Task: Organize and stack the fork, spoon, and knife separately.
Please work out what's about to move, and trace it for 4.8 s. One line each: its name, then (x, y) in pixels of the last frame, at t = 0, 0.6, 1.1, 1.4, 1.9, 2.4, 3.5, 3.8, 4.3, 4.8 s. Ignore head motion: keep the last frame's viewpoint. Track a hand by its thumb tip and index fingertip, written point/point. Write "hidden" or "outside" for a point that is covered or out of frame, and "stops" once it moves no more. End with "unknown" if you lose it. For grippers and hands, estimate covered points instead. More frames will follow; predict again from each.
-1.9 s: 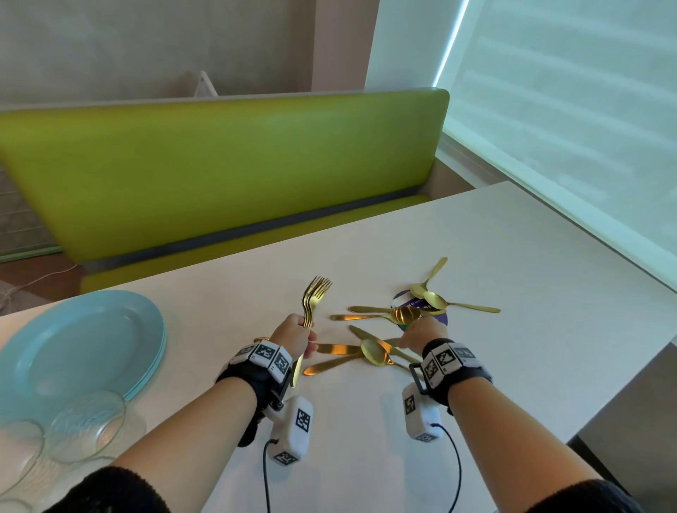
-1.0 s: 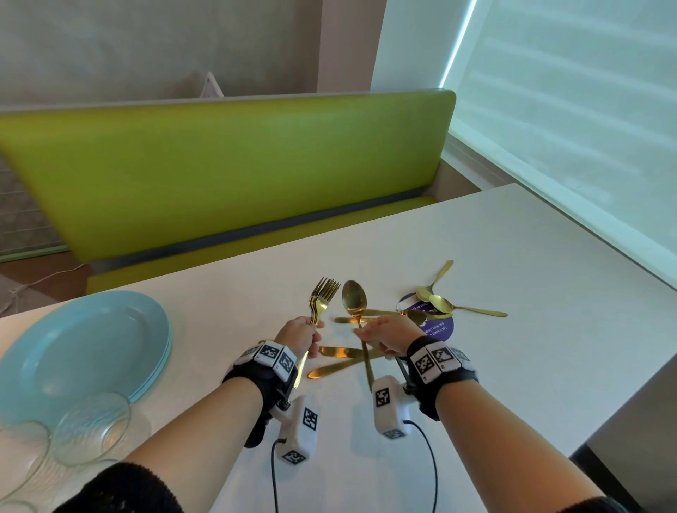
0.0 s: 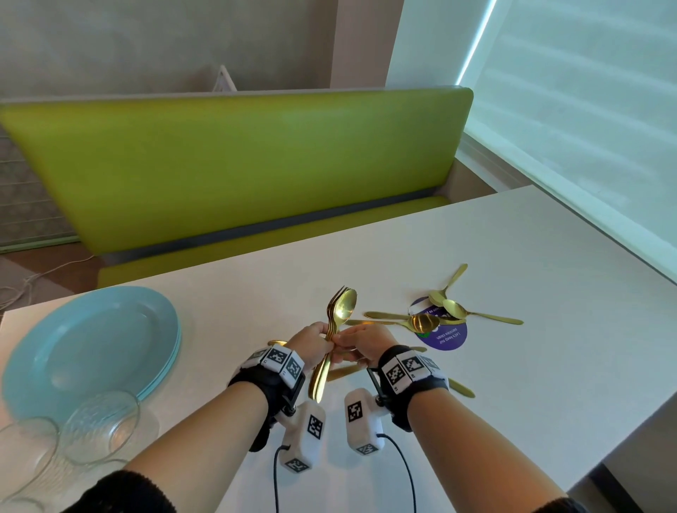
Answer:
bunch of gold forks: (328, 338) (306, 332) (303, 331) (297, 336) (292, 363) (298, 369) (360, 311) (371, 309) (375, 309) (361, 318)
gold spoon: (332, 338) (311, 330) (307, 329) (302, 334) hidden hidden hidden hidden hidden hidden
gold spoon: (395, 323) (384, 321) (382, 324) (367, 317) (293, 374) (296, 377) (374, 307) (385, 304) hidden hidden
gold spoon: (481, 314) (481, 314) (481, 314) (481, 314) (481, 314) (481, 314) (477, 318) (445, 295) (387, 304) (369, 315)
left hand: (334, 347)/(343, 341) (307, 333)/(318, 326) (305, 333)/(312, 326) (300, 339)/(309, 330) (301, 361)/(311, 362) (314, 362)/(318, 374) (369, 308)/(371, 309) (380, 308)/(382, 306) (389, 306)/(388, 302) (372, 323)/(374, 313)
right hand: (332, 339)/(334, 343) (384, 319)/(387, 321) (379, 314)/(380, 322) (360, 318)/(362, 325) (300, 373)/(306, 381) (307, 379)/(307, 386) (487, 316)/(480, 319) (440, 295)/(442, 301) (383, 301)/(390, 302) (446, 282)/(449, 282)

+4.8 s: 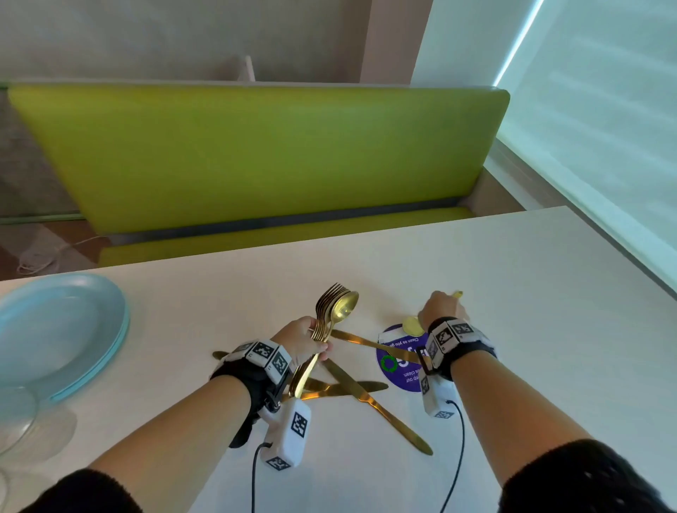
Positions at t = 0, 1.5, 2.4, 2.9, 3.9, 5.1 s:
bunch of gold forks: (314, 341) (292, 351) outside outside outside hidden
gold spoon: (434, 312) (348, 301) outside hidden hidden hidden
left hand: (326, 348)/(329, 337) (308, 341)/(309, 343) outside outside outside (183, 468)/(180, 472)
right hand: (426, 310)/(432, 310) (341, 307)/(344, 310) outside outside outside (284, 473)/(291, 486)

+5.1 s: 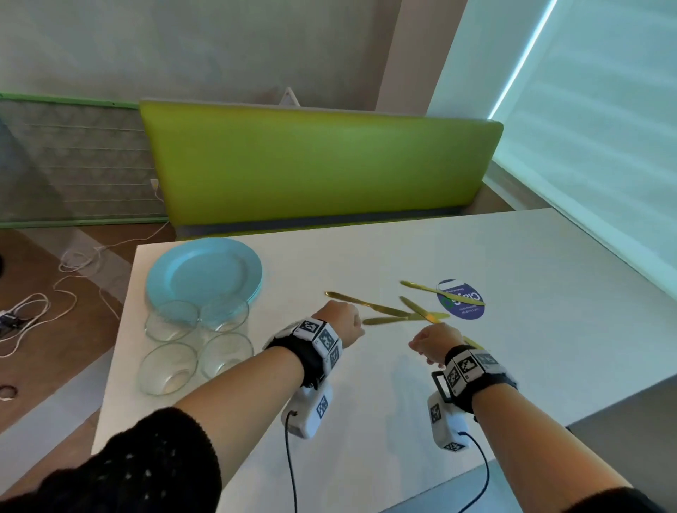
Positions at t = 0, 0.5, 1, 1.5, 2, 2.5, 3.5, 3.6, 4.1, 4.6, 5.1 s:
gold knife: (436, 322) (447, 327) (444, 320) (393, 287) (362, 278) (350, 277) (354, 273) (356, 274) (354, 283) (336, 277) (329, 277)
gold knife: (442, 293) (442, 293) (442, 293) (442, 293) (432, 286) (432, 293) (365, 281) (365, 280) (361, 284) (342, 275) (335, 275)
left hand: (362, 328)/(356, 333) (383, 289)/(384, 292) (392, 290)/(388, 288) (407, 301)/(394, 292) (359, 282)/(368, 280) (351, 278)/(359, 279) (351, 286)/(360, 286) (352, 288)/(362, 287) (362, 291)/(367, 292) (334, 281)/(348, 280) (330, 277)/(341, 277)
right hand: (411, 342)/(414, 352) (453, 324)/(456, 323) (453, 320)/(453, 319) (392, 292)/(398, 297) (432, 284)/(427, 286) (438, 285)/(435, 290) (358, 281)/(354, 284) (362, 289)/(363, 286) (356, 282)/(356, 284) (373, 298)/(370, 293) (369, 296)/(365, 300)

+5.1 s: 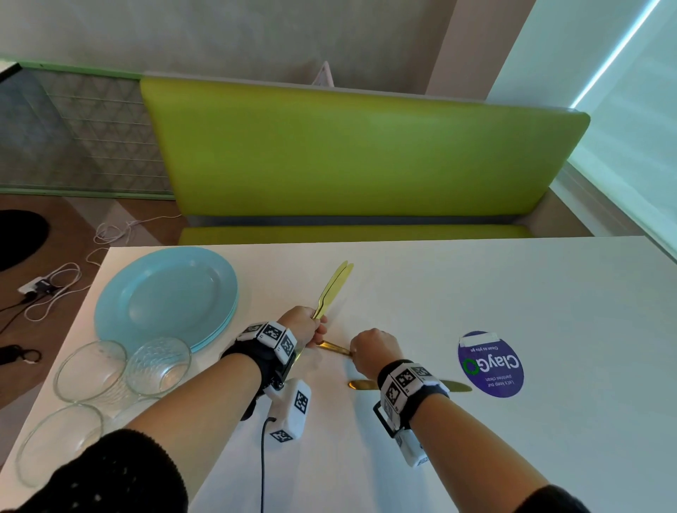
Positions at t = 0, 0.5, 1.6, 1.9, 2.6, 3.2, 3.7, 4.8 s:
gold knife: (358, 355) (346, 360) (349, 329) (346, 337) (340, 340) (320, 335) (328, 338) hidden
gold knife: (408, 385) (408, 385) (408, 385) (408, 385) (403, 399) (387, 397) (344, 364) hidden
left hand: (314, 318)/(327, 321) (313, 320)/(326, 321) (324, 334)/(336, 331) (340, 350)/(345, 350) (327, 351)/(333, 342) (315, 348)/(322, 344) (318, 351)/(331, 349) (330, 348)/(343, 354)
right hand: (361, 348)/(357, 350) (341, 351)/(341, 347) (369, 365)/(361, 355) (353, 341)/(350, 342) (398, 385)/(394, 379) (395, 415)/(384, 396) (361, 375)/(352, 374) (337, 362)/(335, 369)

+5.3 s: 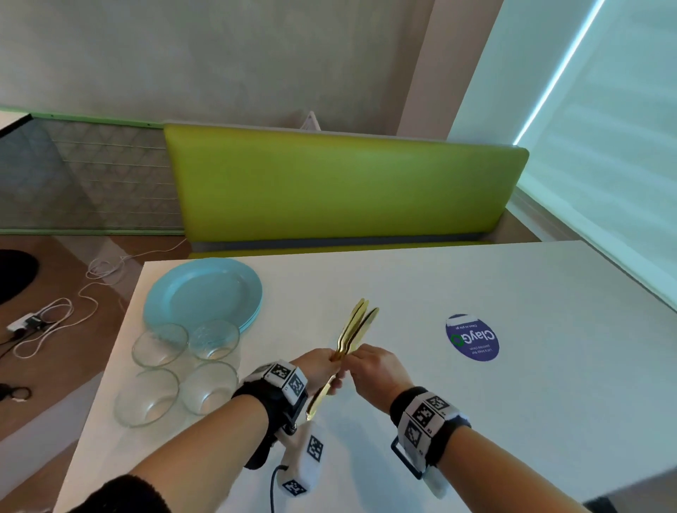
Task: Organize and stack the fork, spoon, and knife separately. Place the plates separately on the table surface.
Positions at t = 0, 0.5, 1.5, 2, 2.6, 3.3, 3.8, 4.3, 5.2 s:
light blue plate: (203, 296) (203, 296) (203, 296) (203, 296) (203, 296) (203, 296) (207, 300) (206, 240) (320, 390)
stack of light blue plates: (204, 301) (204, 301) (204, 301) (204, 301) (204, 301) (204, 301) (208, 304) (207, 244) (315, 409)
left hand: (339, 366)/(346, 371) outside/(234, 503) outside outside/(164, 504) (125, 415)/(148, 403) (148, 291)/(147, 279) (154, 323)/(156, 306) (150, 259)/(148, 231) (241, 371)/(230, 390)
right hand: (358, 393)/(343, 386) outside outside outside (269, 439)/(261, 426) (259, 311)/(272, 300) (245, 312)/(263, 299) (246, 261)/(266, 243) (398, 437)/(415, 413)

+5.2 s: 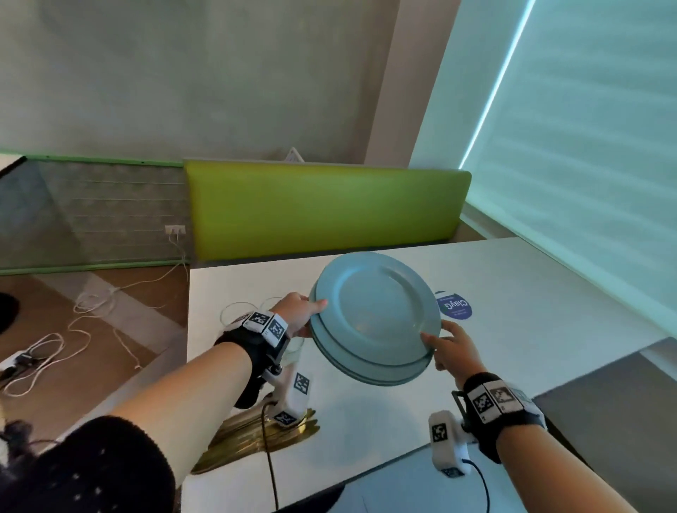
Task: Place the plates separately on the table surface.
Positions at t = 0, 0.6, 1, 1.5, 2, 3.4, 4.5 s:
light blue plate: (378, 309) (433, 318) (441, 328) (422, 370) (416, 377) (409, 375) (409, 375)
light blue plate: hidden (383, 320) (339, 292) (317, 287) (319, 298) (391, 295) (515, 308)
stack of light blue plates: (372, 326) (407, 328) (339, 298) (318, 291) (319, 303) (391, 301) (414, 270)
left hand: (328, 303)/(324, 314) (373, 301)/(376, 311) (306, 290)/(295, 295) (278, 282)/(269, 288) (281, 290)/(273, 296) (347, 283)/(351, 287) (385, 255)/(373, 263)
right hand: (424, 337)/(431, 327) (479, 338)/(477, 331) (480, 351)/(476, 339) (456, 395)/(451, 388) (431, 407)/(438, 414) (450, 304)/(446, 317) (543, 331)/(542, 332)

